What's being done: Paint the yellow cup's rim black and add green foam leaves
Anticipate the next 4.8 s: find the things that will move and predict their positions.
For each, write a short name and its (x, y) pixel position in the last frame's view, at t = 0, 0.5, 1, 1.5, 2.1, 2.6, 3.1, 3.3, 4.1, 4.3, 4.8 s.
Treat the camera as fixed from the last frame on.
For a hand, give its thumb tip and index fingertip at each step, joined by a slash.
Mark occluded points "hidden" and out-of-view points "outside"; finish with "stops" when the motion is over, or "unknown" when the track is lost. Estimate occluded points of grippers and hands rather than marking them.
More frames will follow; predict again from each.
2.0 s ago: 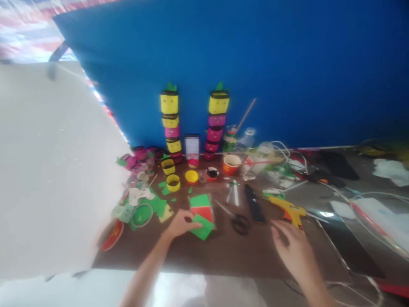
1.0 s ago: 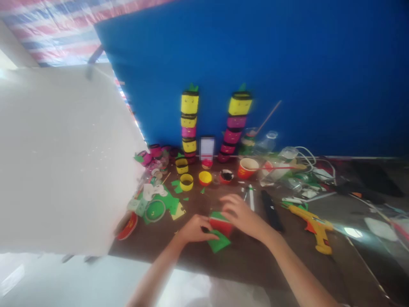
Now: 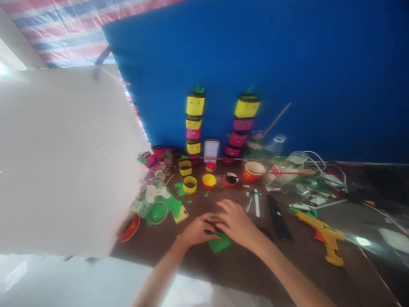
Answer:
green foam square: (220, 243) (219, 242) (218, 243) (216, 238) (215, 231) (214, 228) (202, 211) (209, 215) (215, 214) (216, 213) (220, 212)
clear packet of green and red foam sheets: (216, 222) (216, 223) (216, 221) (214, 217) (215, 213) (216, 214) (218, 219) (219, 222) (222, 218) stops
left hand: (220, 241)/(219, 237) (220, 238)/(216, 237) (218, 240)/(210, 238) unknown
right hand: (218, 220)/(216, 217) (225, 214)/(216, 205) (221, 223)/(214, 223) (220, 214)/(225, 221) (216, 220)/(213, 214) (220, 214)/(220, 211) (222, 229)/(220, 227) (228, 222)/(224, 221) (181, 219)/(175, 215) (207, 215)/(200, 208) (256, 207)/(256, 194)

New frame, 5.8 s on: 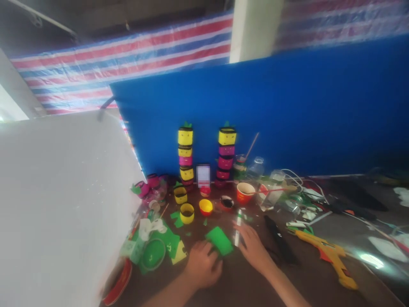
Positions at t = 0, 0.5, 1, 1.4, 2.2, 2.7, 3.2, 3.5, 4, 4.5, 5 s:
white pen: (238, 229) (247, 231) (233, 237) (237, 236) (233, 240) (232, 240) (231, 239) (230, 239) (229, 240) (232, 240) (234, 238)
left hand: (220, 263)/(219, 257) (220, 266)/(217, 258) (217, 267)/(216, 257) (216, 266)/(216, 261) (216, 270)/(217, 260) (216, 270)/(217, 261) (216, 267)/(216, 261) stops
right hand: (243, 238)/(234, 227) (243, 232)/(241, 228) (223, 231)/(221, 232) (225, 236)/(225, 238) (220, 237)/(231, 250) (219, 239)/(232, 250) (218, 238)/(231, 250) (217, 237)/(229, 249) (216, 237)/(222, 247) (219, 236)/(227, 247) (222, 234)/(231, 246)

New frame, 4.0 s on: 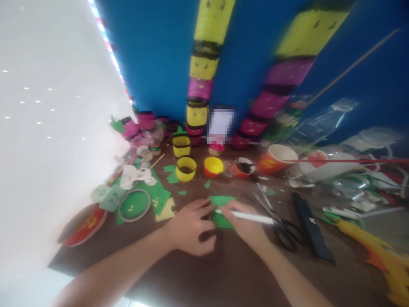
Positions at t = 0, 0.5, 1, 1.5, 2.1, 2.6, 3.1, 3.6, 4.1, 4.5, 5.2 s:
white pen: (245, 217) (250, 218) (255, 216) (254, 212) (254, 212) (259, 213) (259, 213) (262, 213) (263, 213) stops
left hand: (213, 238)/(212, 230) (212, 237)/(212, 230) (212, 236)/(213, 230) (213, 236)/(213, 230) (213, 236)/(212, 231) (213, 240)/(217, 225) (221, 247)/(229, 223) stops
right hand: (221, 205)/(226, 217) (226, 204)/(233, 219) (231, 203)/(240, 219) (231, 198)/(235, 212) (232, 197)/(238, 211) (235, 197)/(242, 214) (236, 198)/(242, 214) (239, 199)/(247, 217) (240, 198)/(248, 216) (244, 197)/(247, 213) (244, 197)/(248, 214)

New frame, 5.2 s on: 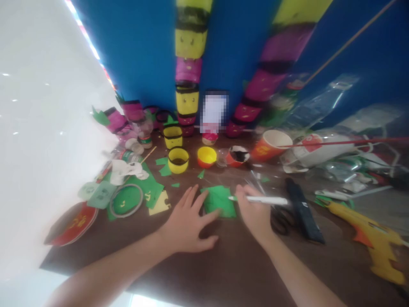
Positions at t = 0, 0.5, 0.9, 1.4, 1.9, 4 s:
green foam square: (219, 201) (219, 201) (219, 201) (219, 201) (219, 201) (218, 181)
white pen: (259, 200) (258, 200) (258, 200) (254, 201) (284, 203) (256, 209)
left hand: (216, 239)/(221, 211) (218, 242)/(222, 212) (218, 242)/(222, 213) (217, 242)/(221, 212) (197, 194)/(204, 188) (203, 180)/(198, 175)
right hand: (238, 186)/(242, 202) (237, 187)/(243, 204) (236, 189)/(243, 206) (234, 194)/(241, 211) (254, 179)/(247, 180) unknown

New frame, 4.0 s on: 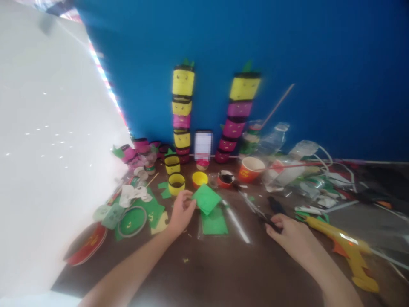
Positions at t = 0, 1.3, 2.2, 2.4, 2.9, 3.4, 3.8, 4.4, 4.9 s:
green foam square: (207, 200) (213, 206) (213, 206) (213, 206) (213, 206) (213, 205) (212, 205) (212, 204) (211, 211)
left hand: (196, 200)/(193, 196) (202, 206)/(200, 206) stops

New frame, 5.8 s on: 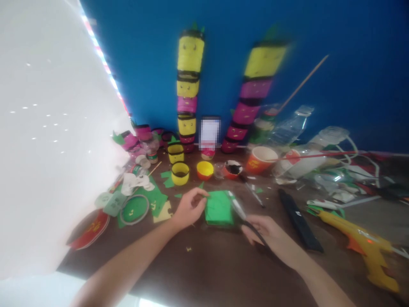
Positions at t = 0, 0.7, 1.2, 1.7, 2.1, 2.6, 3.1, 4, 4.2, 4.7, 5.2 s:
black-handled scissors: (245, 223) (245, 223) (245, 223) (244, 224) (244, 223) (244, 223) (244, 224) (244, 227) (242, 228) (242, 232) (241, 233)
left hand: (207, 199)/(207, 198) (207, 200)/(208, 198) (208, 200)/(208, 198) (208, 200)/(208, 198) (212, 207)/(209, 199) (212, 208)/(212, 201) (212, 206)/(211, 199) (208, 201)/(209, 194) (207, 201)/(209, 192) (209, 204)/(212, 190) (215, 216)/(215, 189)
right hand: (238, 227)/(250, 238) (237, 227)/(251, 238) (237, 227)/(251, 236) (237, 227)/(251, 236) (237, 226)/(250, 236) (239, 226)/(250, 235) (238, 228)/(251, 237) (239, 232)/(251, 240) (238, 234)/(250, 241) stops

